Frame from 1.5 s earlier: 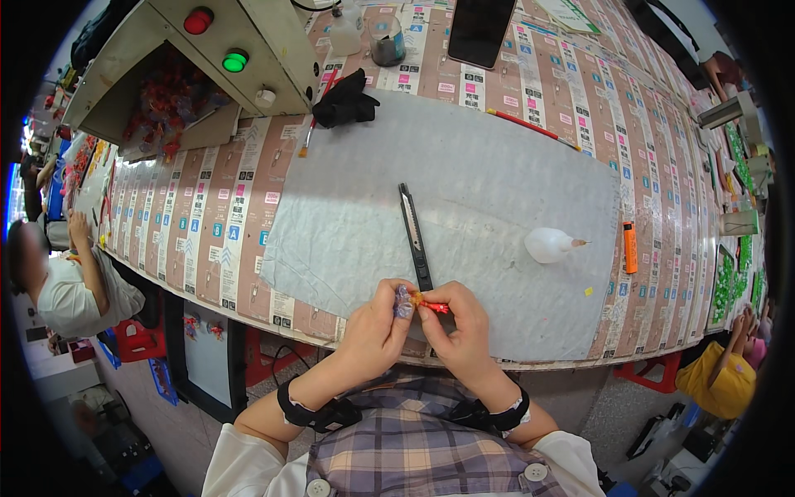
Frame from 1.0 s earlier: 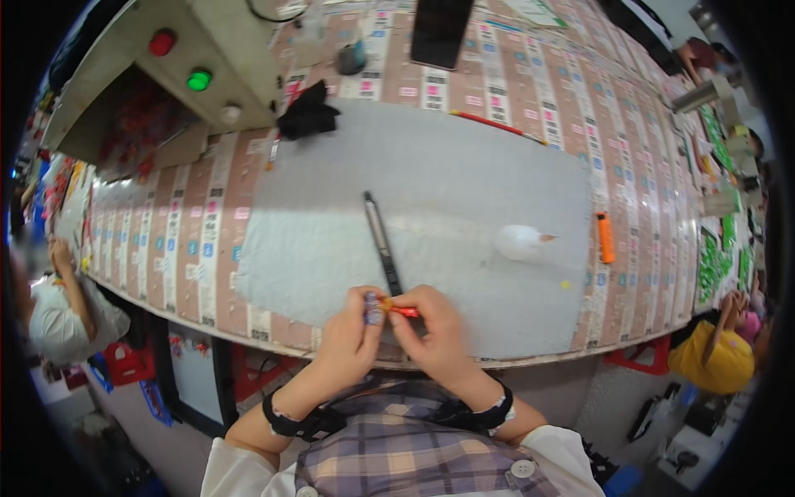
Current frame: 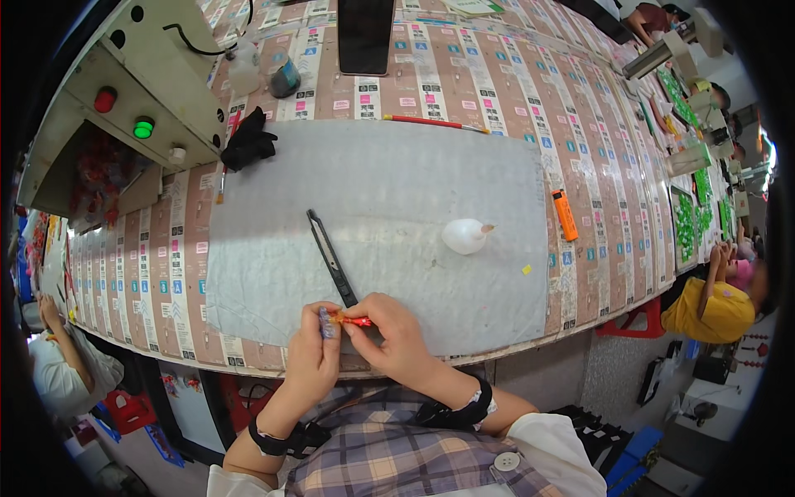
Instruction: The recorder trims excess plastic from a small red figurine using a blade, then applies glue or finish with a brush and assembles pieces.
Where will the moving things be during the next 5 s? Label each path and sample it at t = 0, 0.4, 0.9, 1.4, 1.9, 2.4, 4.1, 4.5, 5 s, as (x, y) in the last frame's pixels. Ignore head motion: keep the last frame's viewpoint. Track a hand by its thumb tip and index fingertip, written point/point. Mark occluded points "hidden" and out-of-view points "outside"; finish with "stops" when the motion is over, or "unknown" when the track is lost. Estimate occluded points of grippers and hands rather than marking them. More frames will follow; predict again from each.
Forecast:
small red figurine with translucent purple and orange part: (339, 321) (340, 321) (342, 320) (342, 320) (344, 320) (346, 320) (357, 308) stops
left hand: (334, 323)/(332, 307) (335, 323)/(333, 308) (337, 324)/(333, 308) (338, 325)/(333, 307) (339, 324)/(334, 307) (339, 324)/(335, 307) (348, 318)/(341, 301) stops

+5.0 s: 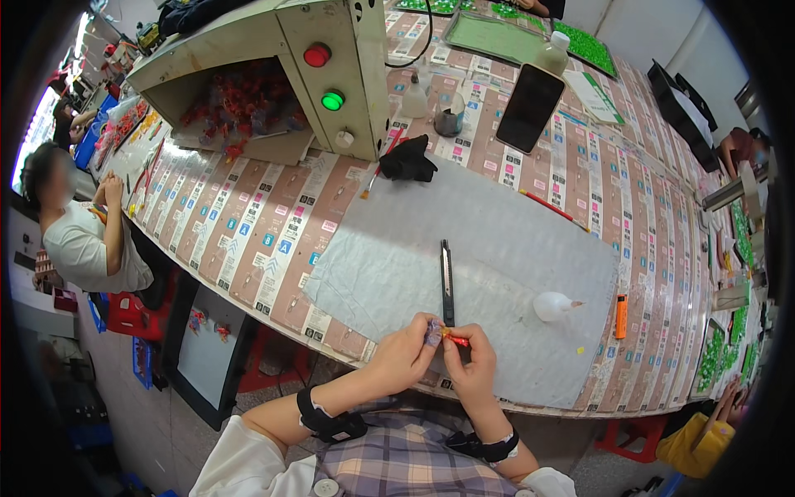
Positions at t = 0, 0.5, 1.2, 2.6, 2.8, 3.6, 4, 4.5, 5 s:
small red figurine with translucent purple and orange part: (445, 334) (445, 335) (443, 339) (445, 357) stops
left hand: (434, 339)/(432, 323) (434, 340)/(432, 323) (435, 341)/(434, 326) (435, 358)/(440, 341) (434, 359)/(439, 341) stops

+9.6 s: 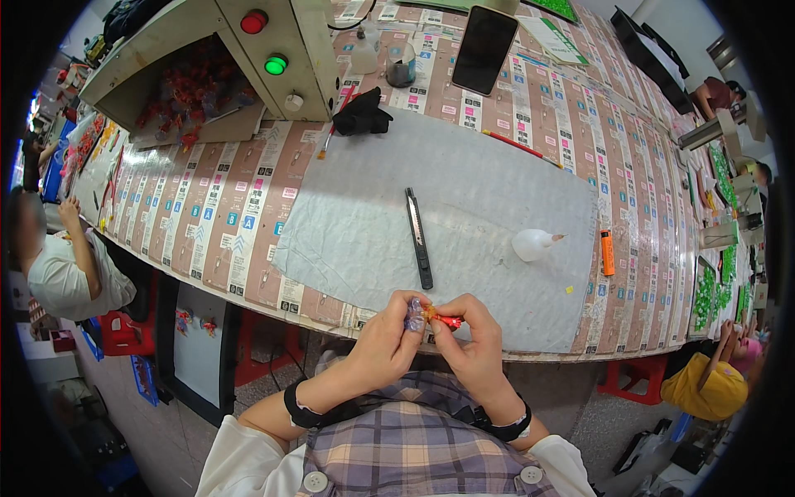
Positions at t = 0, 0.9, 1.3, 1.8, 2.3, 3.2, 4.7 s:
left hand: (421, 318)/(422, 301) (420, 320)/(423, 301) (417, 317)/(418, 302) (413, 310)/(409, 295) stops

